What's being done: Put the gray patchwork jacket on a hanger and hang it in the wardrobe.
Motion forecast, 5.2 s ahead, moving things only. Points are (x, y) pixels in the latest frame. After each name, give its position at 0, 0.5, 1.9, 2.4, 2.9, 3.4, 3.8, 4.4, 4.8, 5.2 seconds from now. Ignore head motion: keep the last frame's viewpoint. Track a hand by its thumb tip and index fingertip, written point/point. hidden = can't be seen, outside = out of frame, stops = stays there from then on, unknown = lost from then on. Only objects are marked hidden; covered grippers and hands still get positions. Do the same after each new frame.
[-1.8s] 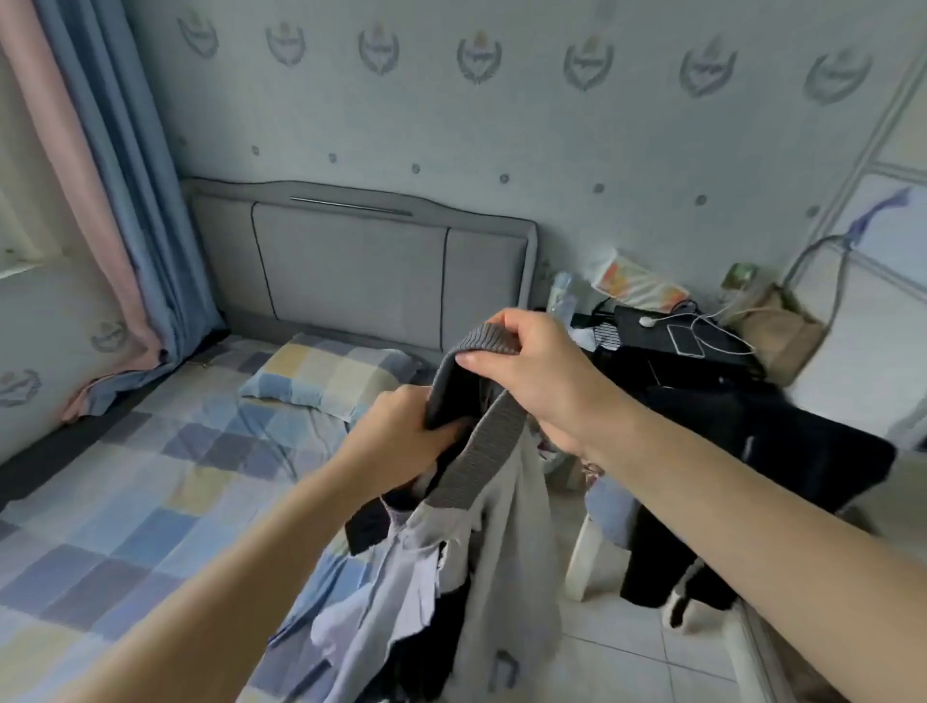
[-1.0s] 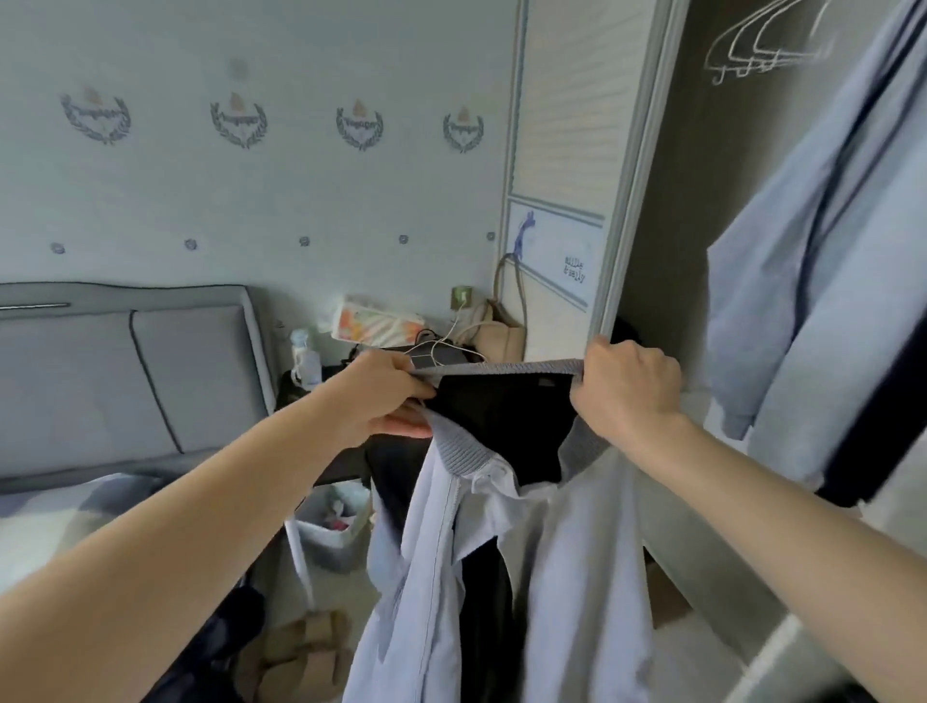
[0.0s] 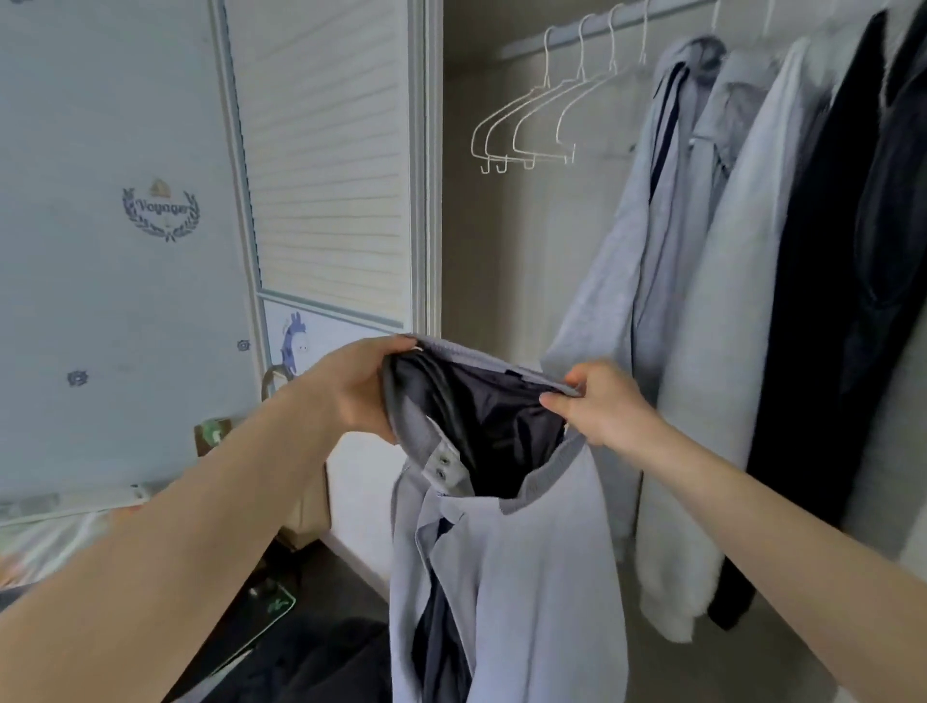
gray patchwork jacket: (507, 558) (442, 432) (472, 340) (464, 356) (449, 406) (437, 471) (434, 486) (496, 471) (499, 463) (503, 463)
white wire hanger: (597, 116) (597, 116) (605, 96) (597, 95) (583, 130) (559, 222) (584, 308) (567, 351) (572, 318) (564, 280)
left hand: (421, 352)/(430, 362) (437, 295)/(445, 303) (467, 251)/(474, 262) (449, 272)/(457, 279) (448, 297)/(448, 297) (441, 304)/(433, 308) (442, 314)/(435, 328) (532, 269)/(545, 286) (522, 239)/(502, 267) (509, 223)/(510, 241)
right hand: (539, 394)/(564, 404) (542, 257)/(534, 257) (569, 84)/(555, 86) (588, 78)/(573, 83) (578, 134)/(566, 133) (625, 202)/(581, 234) (711, 284)/(683, 326) (639, 361)/(621, 409) (725, 311)/(630, 325) (593, 478)/(587, 467)

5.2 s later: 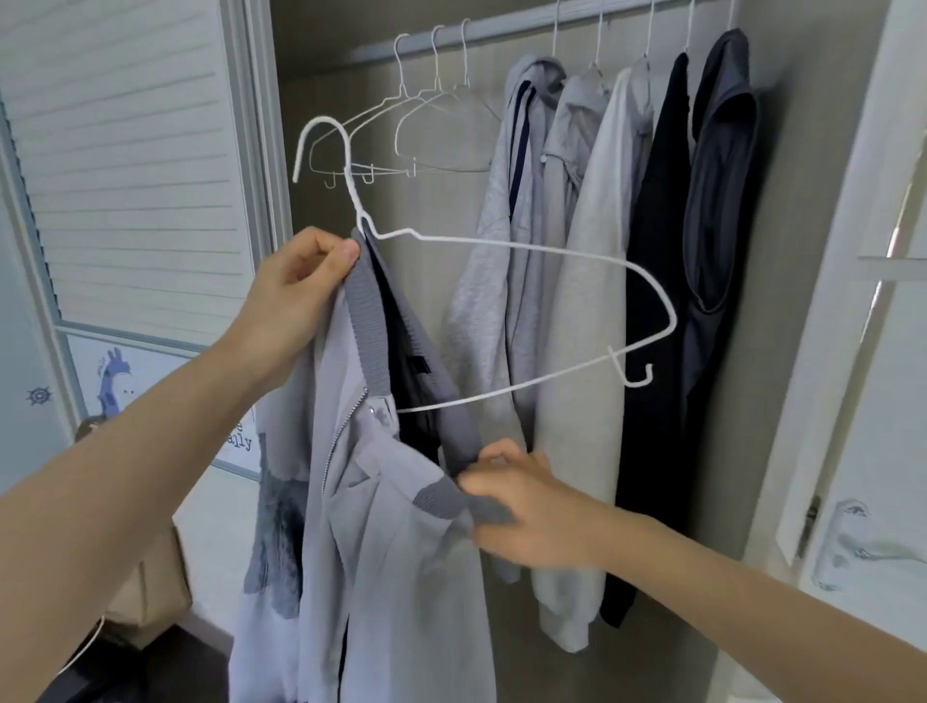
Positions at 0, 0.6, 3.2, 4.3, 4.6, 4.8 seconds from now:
gray patchwork jacket: (369, 536) (374, 525) (430, 264) (460, 300) (431, 330) (412, 320)
white wire hanger: (420, 312) (371, 350) (465, 51) (462, 81) stops
left hand: (353, 244)/(356, 265) (335, 329)/(322, 348) (405, 249)/(409, 255) (445, 295)/(443, 309) (381, 377)/(400, 375) (330, 432)/(345, 417)
right hand: (476, 527)/(469, 515) (530, 370)/(531, 391) (436, 74)/(450, 72) (450, 195)/(460, 158) (431, 272)/(432, 243) (405, 342)/(399, 310)

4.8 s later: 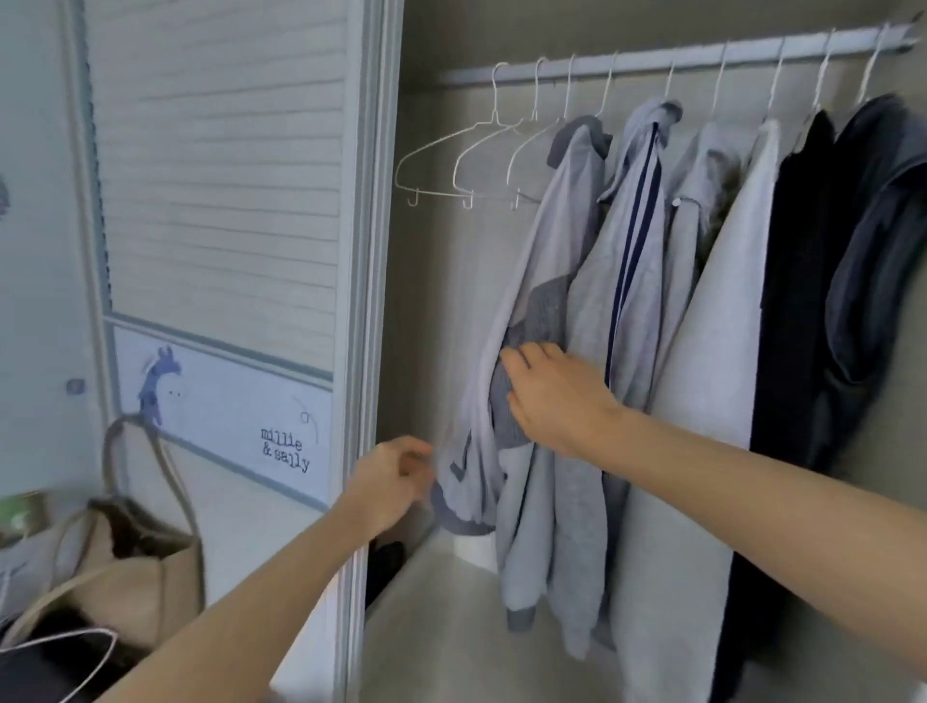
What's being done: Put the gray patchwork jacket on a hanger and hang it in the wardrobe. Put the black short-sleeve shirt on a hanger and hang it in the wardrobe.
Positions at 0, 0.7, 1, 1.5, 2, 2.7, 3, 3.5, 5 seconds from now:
gray patchwork jacket: (521, 362) (526, 419) stops
right hand: (514, 387)/(507, 350) outside unknown

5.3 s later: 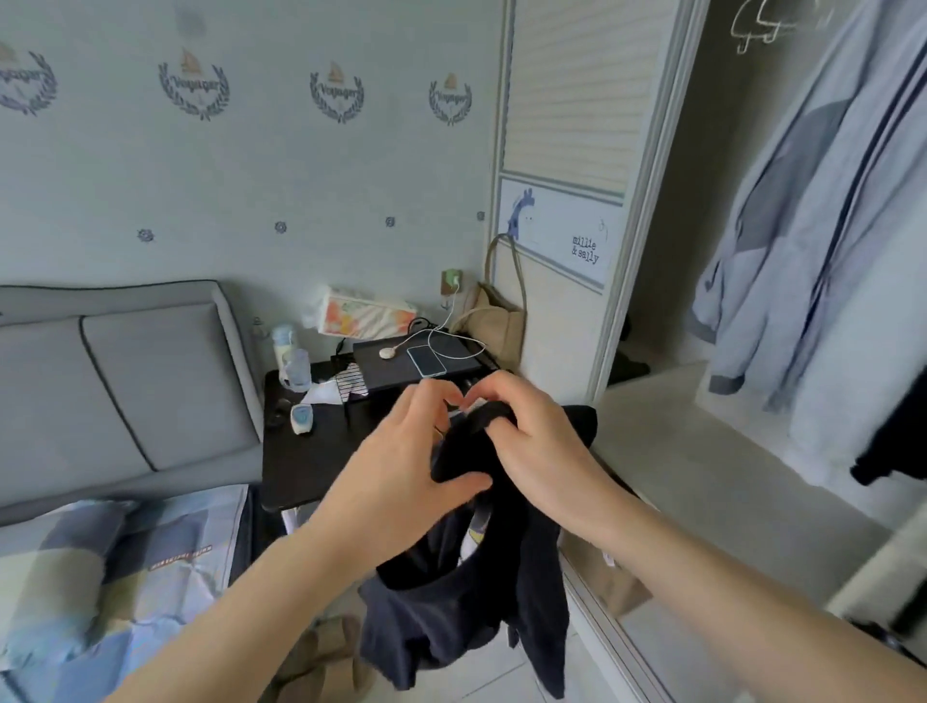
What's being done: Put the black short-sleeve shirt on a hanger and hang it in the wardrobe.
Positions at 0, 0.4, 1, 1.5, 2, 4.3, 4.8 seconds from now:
black short-sleeve shirt: (463, 580) (655, 557) (722, 477) (704, 324) (669, 246) (670, 188) (666, 214)
white wire hanger: (794, 14) (794, 14) (794, 14) (794, 14) (794, 14) outside (765, 91)
left hand: (485, 469)/(468, 408) (509, 505)/(514, 495) (659, 343)/(643, 358) (640, 217)/(643, 230) (647, 170)/(646, 173) (701, 130)/(700, 140) (691, 133)/(691, 144)
right hand: (492, 416)/(459, 404) (696, 416)/(657, 386) (869, 436)/(834, 446) (804, 277)/(794, 284) (776, 199)/(782, 207) outside (745, 94)/(746, 94)

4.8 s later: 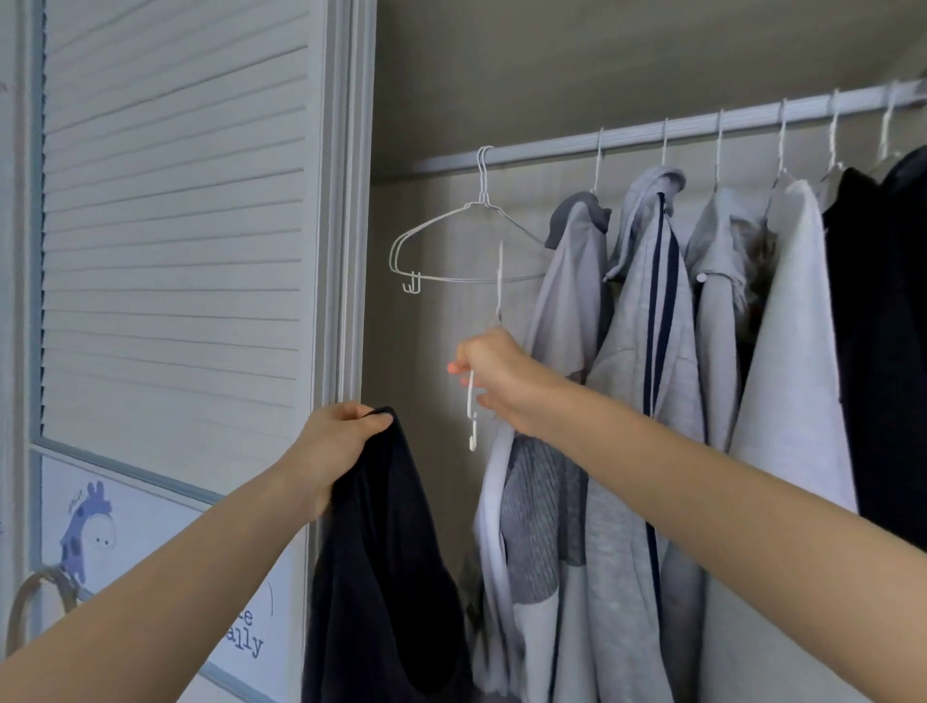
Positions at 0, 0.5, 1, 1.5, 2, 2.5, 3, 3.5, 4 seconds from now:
black short-sleeve shirt: (384, 580) (361, 667) outside outside (525, 662) outside outside outside outside
white wire hanger: (488, 362) (598, 451) (793, 601) (748, 627) (800, 550) (699, 509) (555, 558) (638, 577) (550, 520)
left hand: (389, 414)/(393, 430) (377, 431)/(378, 447) (422, 443)/(411, 474) (540, 437)/(539, 468) (566, 430)/(541, 392) (557, 374)/(538, 418) (422, 442)/(388, 475) (475, 506)/(426, 537) (408, 466)/(402, 488)
right hand: (457, 361)/(454, 357) (697, 454)/(633, 450) outside/(882, 582) (827, 640)/(758, 624) outside/(816, 539) outside/(575, 693) outside (725, 551)/(742, 596) (697, 540)/(701, 581)

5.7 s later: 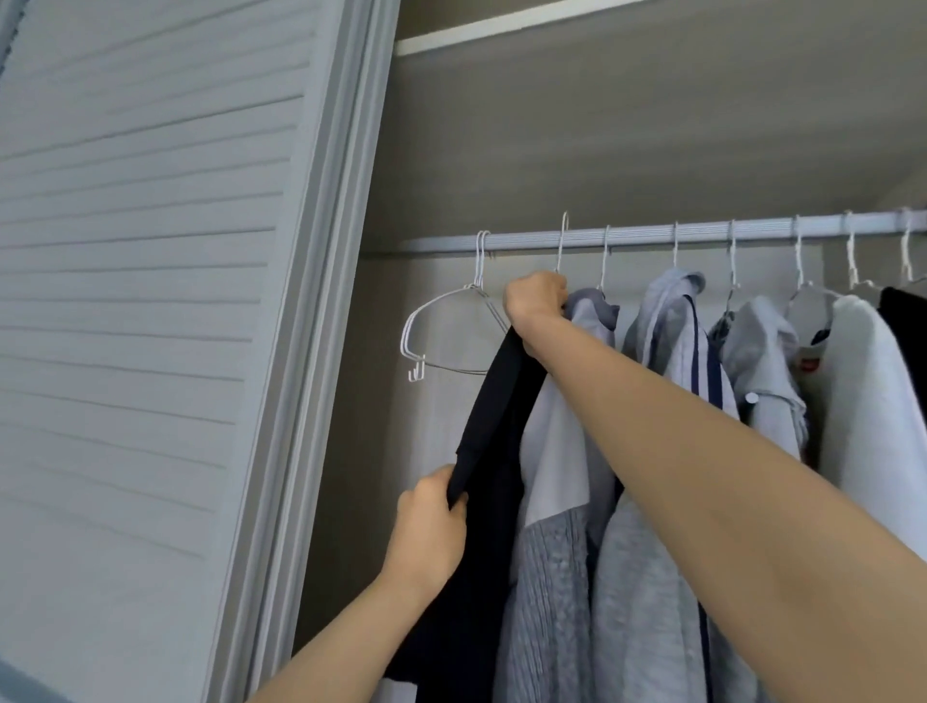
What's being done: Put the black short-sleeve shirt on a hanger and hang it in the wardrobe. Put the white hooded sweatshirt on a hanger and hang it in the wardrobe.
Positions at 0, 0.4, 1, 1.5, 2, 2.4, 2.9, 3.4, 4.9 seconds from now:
black short-sleeve shirt: (478, 529) (480, 546) (481, 560) (481, 560) hidden hidden hidden hidden hidden
white wire hanger: (555, 290) (558, 303) (584, 295) hidden hidden hidden hidden hidden hidden
left hand: (453, 494)/(469, 502) (477, 536)/(482, 556) outside unknown
right hand: (524, 286)/(540, 288) (517, 321)/(551, 303) (482, 630)/(478, 531) unknown

